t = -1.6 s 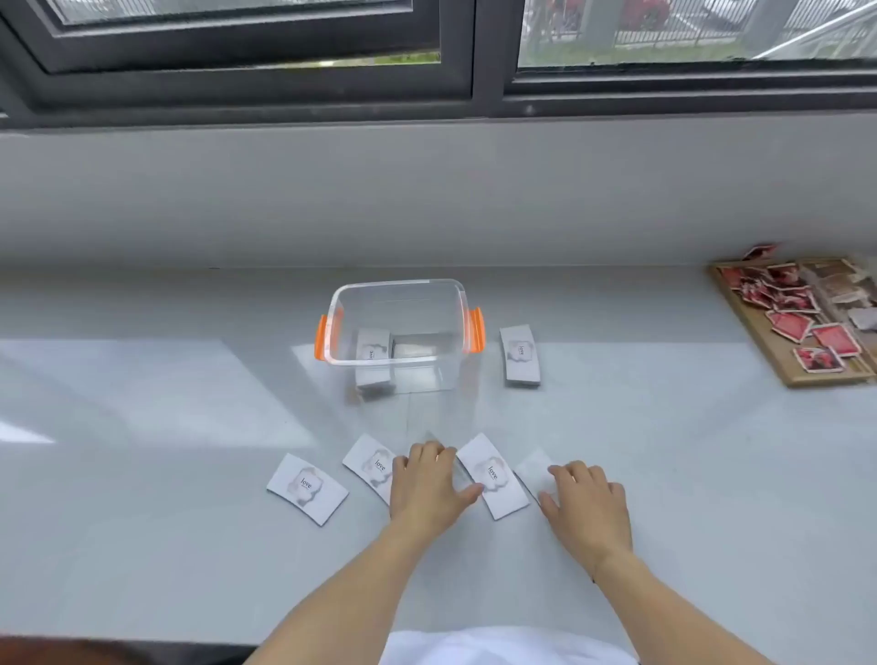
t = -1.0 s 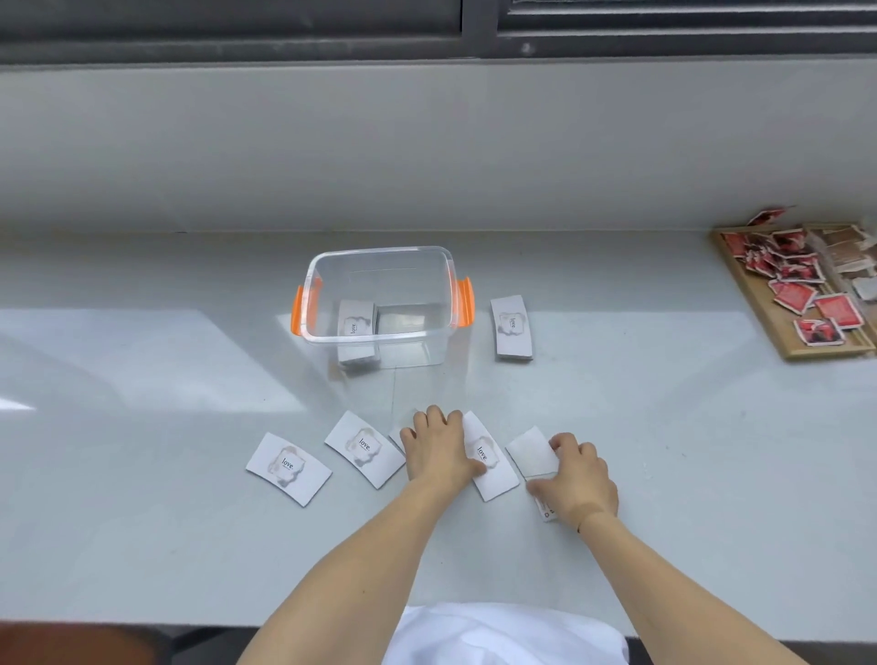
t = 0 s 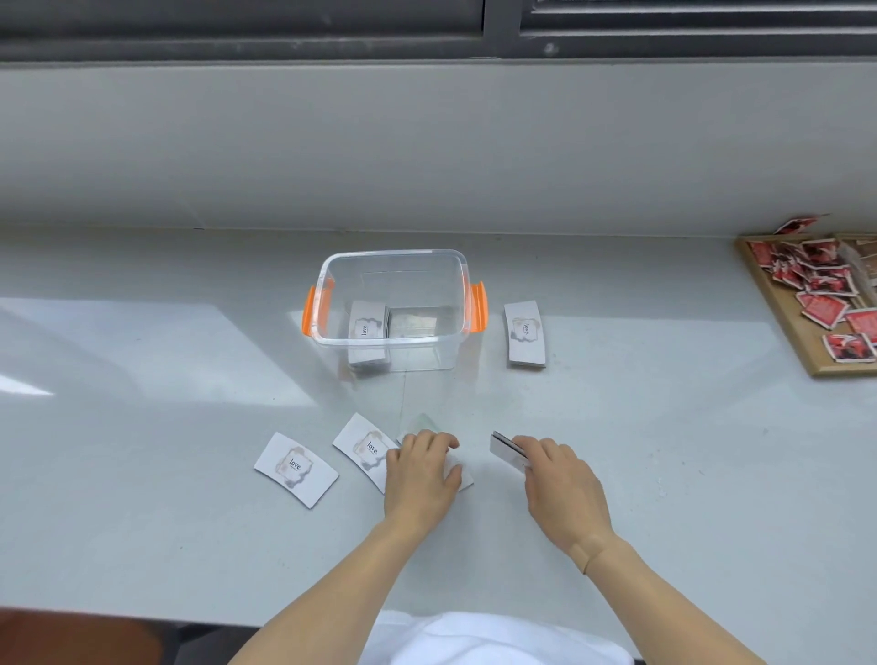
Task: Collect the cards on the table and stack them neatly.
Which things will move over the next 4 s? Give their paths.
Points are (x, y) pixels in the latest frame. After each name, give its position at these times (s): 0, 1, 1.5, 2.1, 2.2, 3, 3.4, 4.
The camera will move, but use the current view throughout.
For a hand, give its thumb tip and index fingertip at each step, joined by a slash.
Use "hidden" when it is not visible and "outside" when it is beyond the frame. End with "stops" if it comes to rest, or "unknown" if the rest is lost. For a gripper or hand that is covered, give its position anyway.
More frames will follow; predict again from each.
white printed card: (367, 450) (367, 450) (367, 450) (367, 450) (367, 450) (376, 448) (409, 433) (487, 457)
white printed card: (441, 451) (423, 448) (489, 462) hidden hidden hidden hidden hidden
white printed card: (511, 452) (494, 476) (496, 472) (492, 477) (490, 475) (491, 474) stops
left hand: (455, 462)/(455, 441) (405, 420)/(417, 413) (450, 465)/(484, 457) (428, 468)/(452, 448) (402, 460)/(426, 436) (363, 459)/(367, 427) (384, 435)/(394, 431) (468, 470)/(487, 464)
right hand: (540, 470)/(516, 442) (536, 495)/(512, 479) (506, 498)/(505, 433) (513, 491)/(505, 469) (512, 490)/(505, 470) (510, 489)/(501, 465) (504, 490)/(499, 454) (501, 494)/(501, 433)

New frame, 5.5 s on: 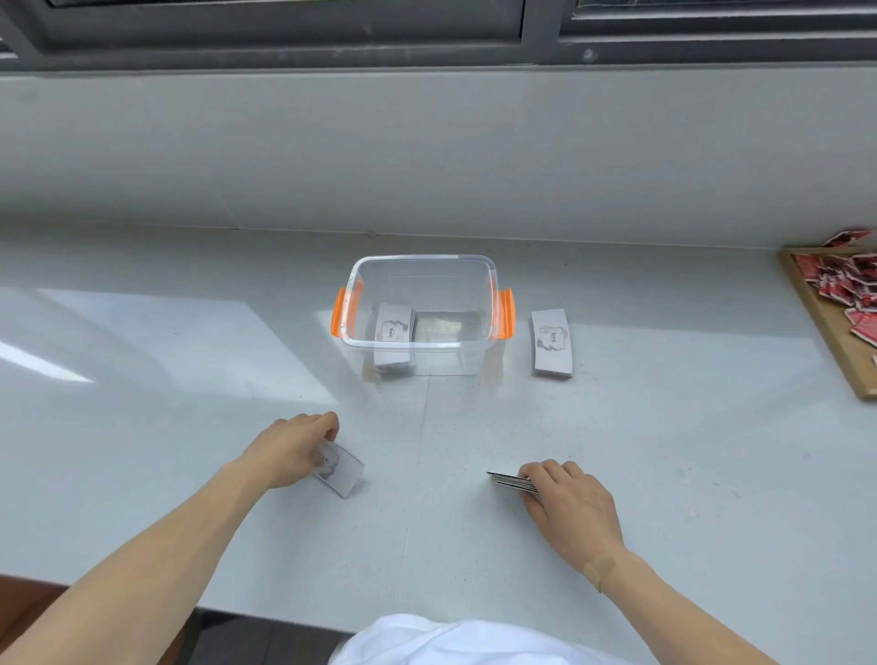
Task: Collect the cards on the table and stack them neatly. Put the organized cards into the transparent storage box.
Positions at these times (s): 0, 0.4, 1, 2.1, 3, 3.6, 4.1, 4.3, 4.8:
white printed card: (334, 466) (431, 440) hidden hidden hidden hidden hidden hidden hidden
white printed card: (513, 483) (512, 483) (524, 482) (554, 412) (547, 332) (548, 344) hidden hidden hidden
stack of white printed cards: (552, 341) (552, 341) (552, 341) (552, 341) (552, 341) (551, 351) (540, 418) (517, 444) (482, 466)
left hand: (321, 452)/(328, 442) (409, 428)/(426, 423) (509, 494)/(537, 464) (543, 422)/(535, 413) (542, 336)/(538, 332) (539, 351)/(541, 350) (528, 427)/(512, 433) (491, 457)/(465, 437) (466, 491)/(469, 451)
right hand: (532, 496)/(531, 486) (523, 507)/(523, 459) (522, 506)/(530, 436) (554, 410)/(566, 398) (561, 327)/(566, 323) (552, 348)/(563, 346) (542, 418)/(553, 394) (532, 454)/(529, 426) (487, 472)/(475, 443)

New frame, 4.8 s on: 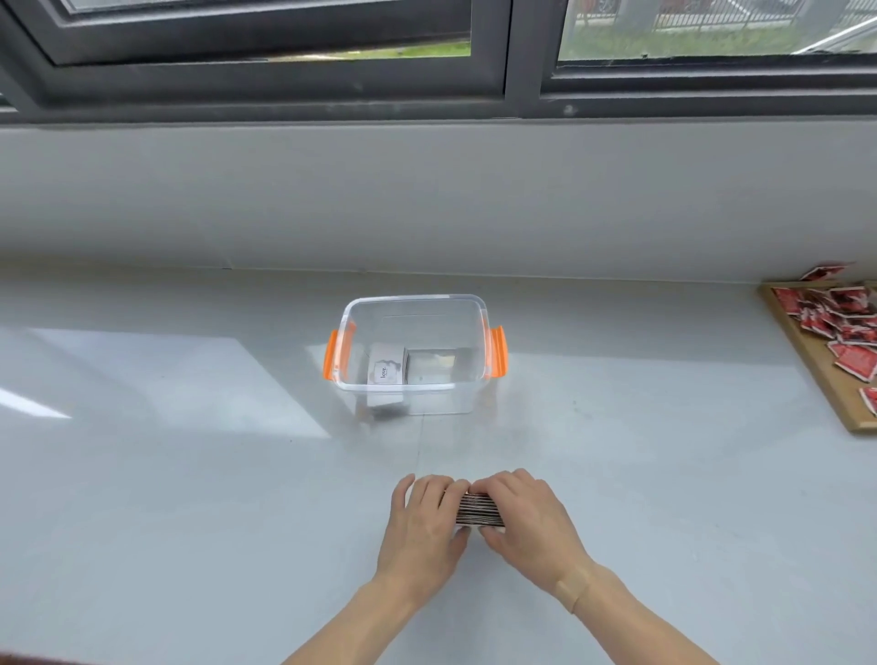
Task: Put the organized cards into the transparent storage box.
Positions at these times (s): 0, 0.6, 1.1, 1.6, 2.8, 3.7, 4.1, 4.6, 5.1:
stack of white printed cards: (478, 510) (479, 514) (491, 513) (486, 516) (454, 510) (462, 512) (478, 517) (481, 509) (481, 531)
left hand: (463, 540)/(465, 497) (458, 542)/(451, 504) (458, 546)/(454, 518) (458, 534)/(455, 508) (391, 543)/(374, 477) (454, 547)/(446, 475) (444, 535)/(453, 503) (443, 529)/(447, 497) (445, 545)/(448, 513)
right hand: (484, 519)/(471, 488) (485, 538)/(472, 496) (526, 540)/(541, 475) (507, 540)/(529, 473) (473, 533)/(469, 503) (482, 541)/(477, 511) (489, 538)/(483, 502) (497, 534)/(495, 502) (501, 555)/(498, 526)

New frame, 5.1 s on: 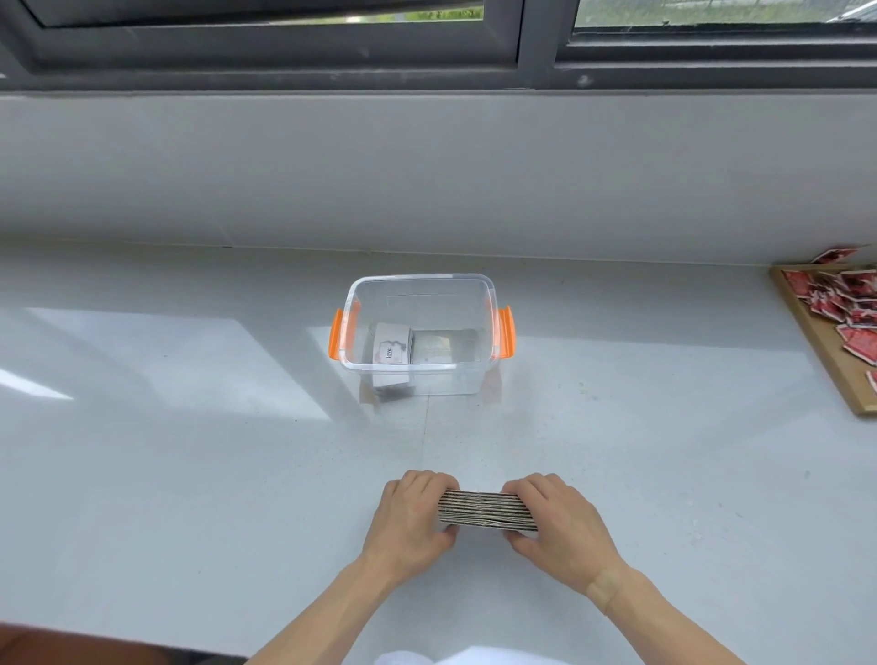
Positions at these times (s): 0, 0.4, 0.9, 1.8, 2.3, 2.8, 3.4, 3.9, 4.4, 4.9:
stack of white printed cards: (486, 510) (487, 515) (483, 519) (499, 506) (496, 505) (509, 510) (506, 508) (475, 508) (478, 512) (470, 452)
left hand: (452, 523)/(455, 492) (448, 533)/(457, 498) (450, 537)/(455, 500) (493, 527)/(498, 466) (500, 533)/(483, 454) (512, 551)/(507, 472) (495, 535)/(500, 467) (445, 525)/(460, 495) (449, 524)/(460, 490) (463, 465)/(464, 452)
right hand: (508, 533)/(505, 505) (512, 545)/(510, 513) (499, 558)/(495, 506) (480, 519)/(483, 481) (477, 523)/(487, 493) (481, 518)/(485, 488) (483, 527)/(486, 489) (486, 530)/(484, 500) (485, 529)/(479, 495) (464, 457)/(470, 443)

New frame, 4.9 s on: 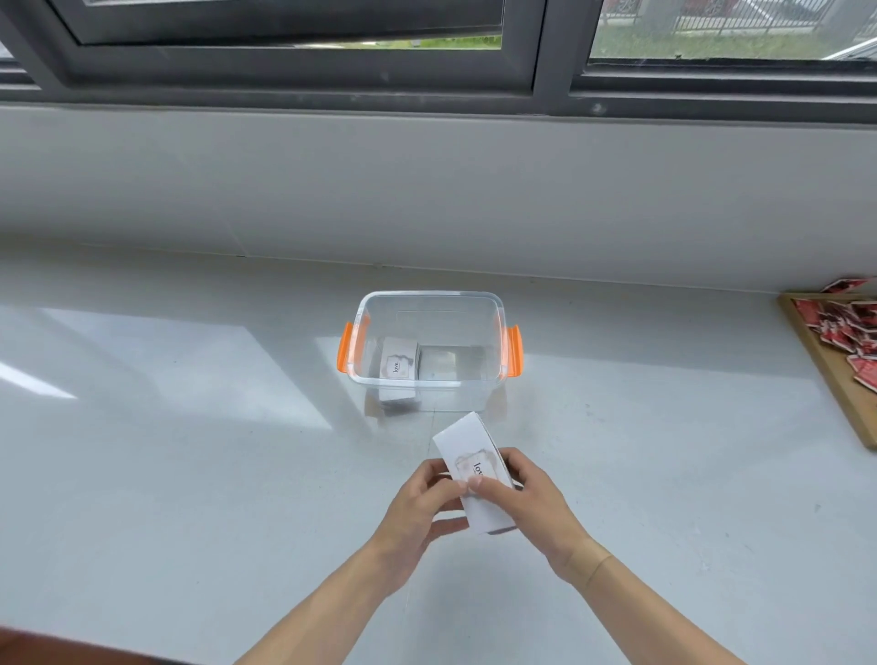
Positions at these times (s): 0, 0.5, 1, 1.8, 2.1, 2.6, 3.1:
stack of white printed cards: (476, 472) (442, 371) (441, 333) (463, 364) stops
left hand: (468, 484)/(469, 471) (430, 382)/(433, 374) (433, 329)/(430, 340) (455, 367)/(452, 372) (462, 360)/(457, 376) stops
right hand: (470, 476)/(475, 462) (498, 344)/(506, 320) (471, 330)/(488, 294) (477, 332)/(488, 294) stops

